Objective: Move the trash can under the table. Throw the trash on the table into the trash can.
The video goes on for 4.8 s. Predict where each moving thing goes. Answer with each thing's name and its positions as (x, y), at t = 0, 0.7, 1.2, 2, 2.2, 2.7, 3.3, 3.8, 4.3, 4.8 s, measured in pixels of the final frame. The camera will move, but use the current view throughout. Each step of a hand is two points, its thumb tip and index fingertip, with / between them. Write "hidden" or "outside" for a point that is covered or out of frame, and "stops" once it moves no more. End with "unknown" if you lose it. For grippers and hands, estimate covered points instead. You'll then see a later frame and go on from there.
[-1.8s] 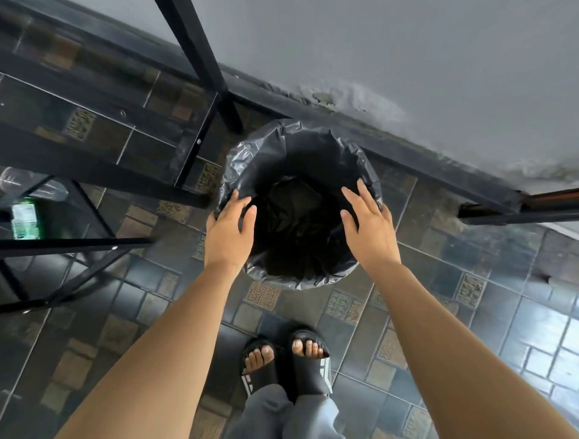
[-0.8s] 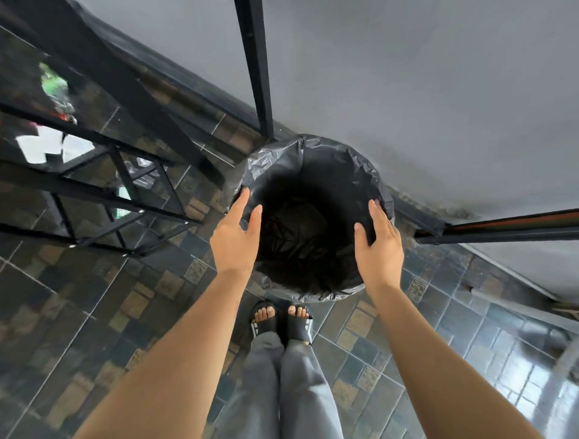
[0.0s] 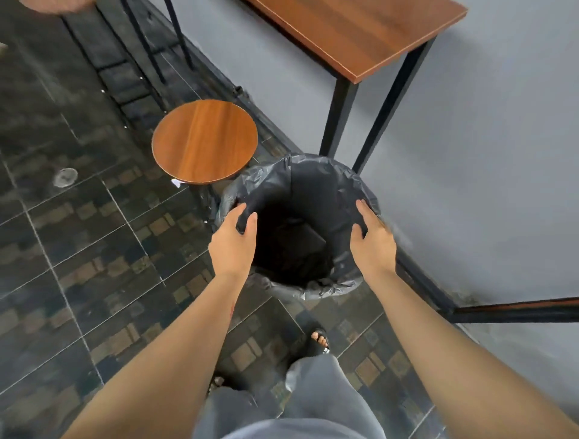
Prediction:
trash can with black liner: (299, 226) (50, 217) outside (53, 6) (84, 12) (129, 7) outside (150, 6) (152, 9) (140, 2)
left hand: (251, 212)/(242, 202) outside outside outside outside outside outside outside outside outside
right hand: (355, 226)/(356, 198) (119, 196)/(123, 163) (71, 98)/(71, 72) (102, 30)/outside (119, 32)/(124, 2) (158, 25)/outside (157, 17)/outside outside outside outside

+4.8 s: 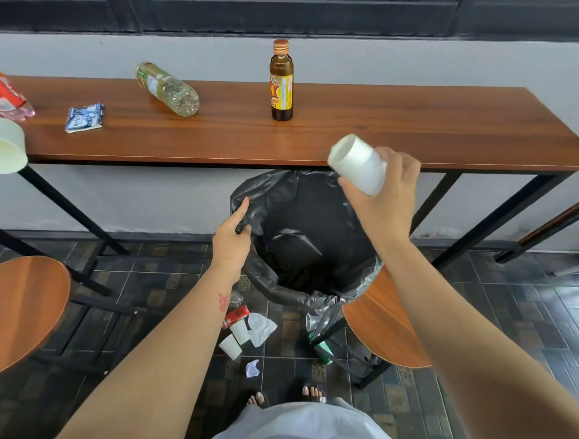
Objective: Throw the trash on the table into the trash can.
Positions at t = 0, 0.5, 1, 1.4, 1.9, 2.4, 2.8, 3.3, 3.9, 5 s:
trash can with black liner: (306, 239) (276, 250) (244, 243) (257, 231) (250, 219) (209, 234) (191, 249) (169, 247) (172, 229) (157, 236)
white paper cup: (358, 165) (297, 231) (248, 243) stops
brown glass bottle with yellow label: (281, 82) (281, 82) (281, 82) (281, 82) (268, 82) (169, 173) (200, 237) (119, 260) stops
plastic bottle with yellow-green label: (168, 89) (168, 89) (168, 89) (168, 89) (168, 89) (168, 89) (168, 89) (168, 89) (168, 89) (145, 206)
left hand: (248, 227)/(246, 198) (212, 232)/(216, 207) (179, 231)/(185, 205) (188, 221)/(193, 196) (180, 216)/(183, 191) (134, 244)/(131, 218) (109, 249)/(107, 221) (97, 243)/(101, 213) (93, 222)/(98, 199) (68, 249)/(61, 223)
right hand: (342, 183)/(377, 152) (284, 244)/(304, 218) (253, 184)/(269, 161) (264, 122)/(302, 96) (255, 101)/(274, 90) (166, 199)/(179, 178) (205, 254)/(217, 232) (130, 186)/(136, 152) (164, 113)/(164, 80) (156, 200)/(139, 179)

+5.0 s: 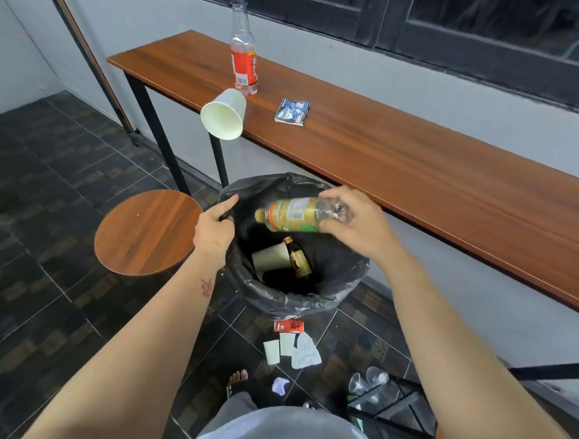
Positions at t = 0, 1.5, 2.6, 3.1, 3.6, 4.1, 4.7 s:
trash can with black liner: (295, 244) (265, 228) (260, 236) (232, 221) (205, 205) (203, 201) (199, 201)
plastic bottle with yellow-green label: (303, 215) (131, 190) stops
small blue packet: (292, 111) (299, 114) hidden (264, 243) (264, 243) (264, 243) hidden
white paper cup: (223, 115) (223, 115) (223, 115) (223, 115) (218, 109) (185, 166) (208, 204)
left hand: (227, 219)/(234, 195) (200, 197)/(209, 178) (185, 219)/(190, 194) (164, 194)/(169, 170) (144, 179)/(149, 155) (143, 175)/(144, 154) (134, 182)/(151, 154)
right hand: (324, 222)/(321, 196) (256, 141)/(285, 106) (262, 242)/(249, 226) (209, 143)/(236, 109) (208, 136)/(214, 108) (188, 180)/(190, 155) (199, 122)/(208, 113)

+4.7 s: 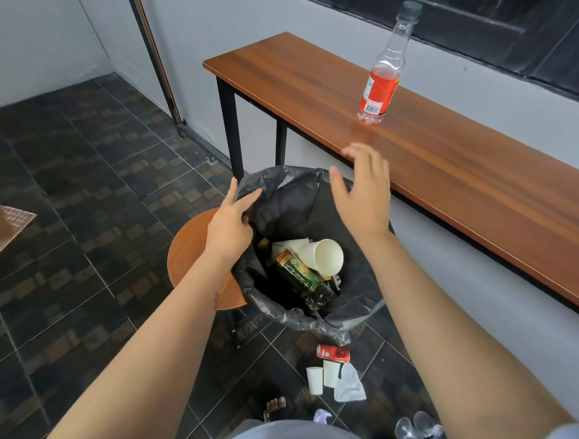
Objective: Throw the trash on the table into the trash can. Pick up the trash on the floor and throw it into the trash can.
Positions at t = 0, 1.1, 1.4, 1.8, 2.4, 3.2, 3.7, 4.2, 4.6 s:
trash can with black liner: (310, 250) (312, 247) (311, 244) (312, 243) (309, 245) (316, 252) (346, 325) outside outside
clear bottle with red label: (384, 77) (372, 93) (315, 200) (296, 264) (264, 402) stops
left hand: (239, 220)/(261, 189) (235, 214)/(258, 185) (235, 214)/(256, 185) (232, 213)/(254, 184) (237, 214)/(257, 186) (264, 227)/(259, 203) (287, 296)/(280, 269) outside/(291, 410) (264, 435)/(258, 411)
right hand: (337, 165)/(345, 152) (342, 126)/(369, 112) (300, 243)/(317, 211) (298, 277)/(318, 254) (355, 242)/(375, 214) (377, 247)/(386, 224) (413, 314)/(429, 285) outside/(443, 418) outside/(371, 413)

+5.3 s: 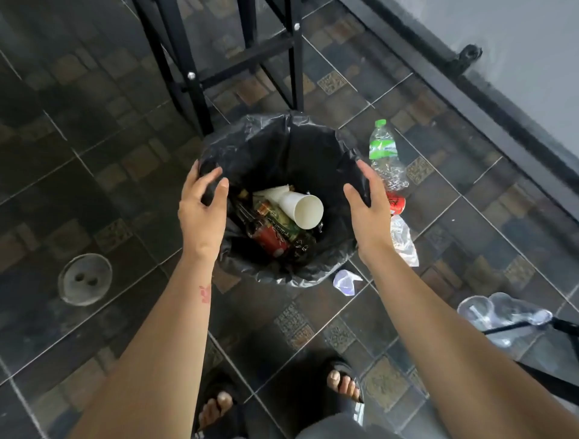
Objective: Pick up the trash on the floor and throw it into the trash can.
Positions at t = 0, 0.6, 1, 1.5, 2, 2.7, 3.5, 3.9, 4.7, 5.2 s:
trash can with black liner: (284, 199) (259, 190) (245, 189) stops
white paper cup: (344, 229) (344, 229) (344, 229) (345, 227) (346, 225) (361, 213) (249, 175) (264, 184) stops
white paper cup: (372, 223) (372, 223) (372, 223) (372, 223) (372, 220) (391, 217) (291, 167) (289, 182) stops
red cola can: (394, 204) (394, 204) (394, 204) (394, 204) (394, 204) (394, 204) (394, 204) (394, 204) (394, 204) (380, 205)
crumpled white tissue: (404, 241) (404, 241) (404, 241) (404, 241) (404, 241) (404, 241) (404, 241) (404, 241) (404, 241) (390, 244)
left hand: (226, 182)/(224, 170) (209, 183)/(202, 171) (246, 185)/(228, 163) (388, 223)/(382, 196) (356, 233)/(332, 206) (366, 227)/(347, 194) (264, 195)/(235, 162) (271, 189)/(243, 164) (377, 232)/(374, 204) (369, 219)/(376, 193)
right hand: (347, 187)/(358, 162) (312, 189)/(334, 164) (336, 207)/(354, 181) (393, 238)/(412, 219) (364, 226)/(390, 214) (381, 231)/(418, 215) (298, 195)/(316, 158) (321, 202)/(328, 170) (386, 255)/(410, 233) (397, 259)/(395, 245)

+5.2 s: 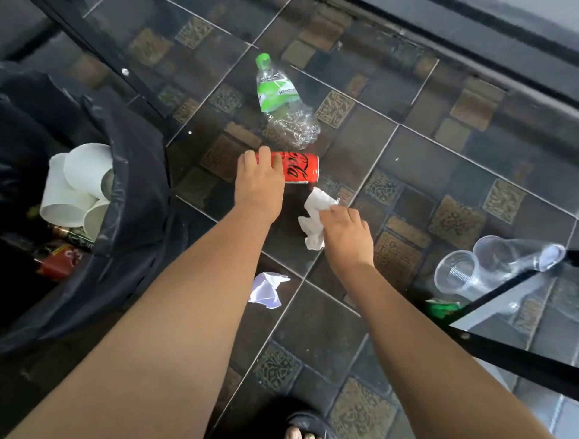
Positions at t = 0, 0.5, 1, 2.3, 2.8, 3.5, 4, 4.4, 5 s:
red cola can: (288, 167) (276, 156) outside (22, 221) stops
crumpled white tissue: (318, 217) (328, 219) (112, 75) (64, 227) stops
crumpled lilac paper: (267, 290) (267, 290) (267, 290) (267, 290) (275, 281) (287, 268) (279, 260) (281, 254) (28, 63)
clear plastic cup: (461, 275) (461, 275) (461, 275) (461, 275) hidden hidden (423, 264) (405, 261) (256, 111)
left hand: (279, 192)/(274, 152) (276, 192)/(250, 160) (55, 88)/outside (241, 189)/(222, 142) (291, 308)/(300, 258) (275, 275)/(280, 248) (274, 267)/(276, 247) (288, 263)/(279, 240) (98, 74)/(11, 13)
right hand: (334, 235)/(327, 217) (357, 228)/(349, 209) (210, 91)/(195, 64) (305, 180)/(309, 162) (422, 266)/(429, 242) (436, 274)/(438, 251) (368, 249)/(381, 219) (357, 264)/(376, 236) (219, 86)/(248, 39)

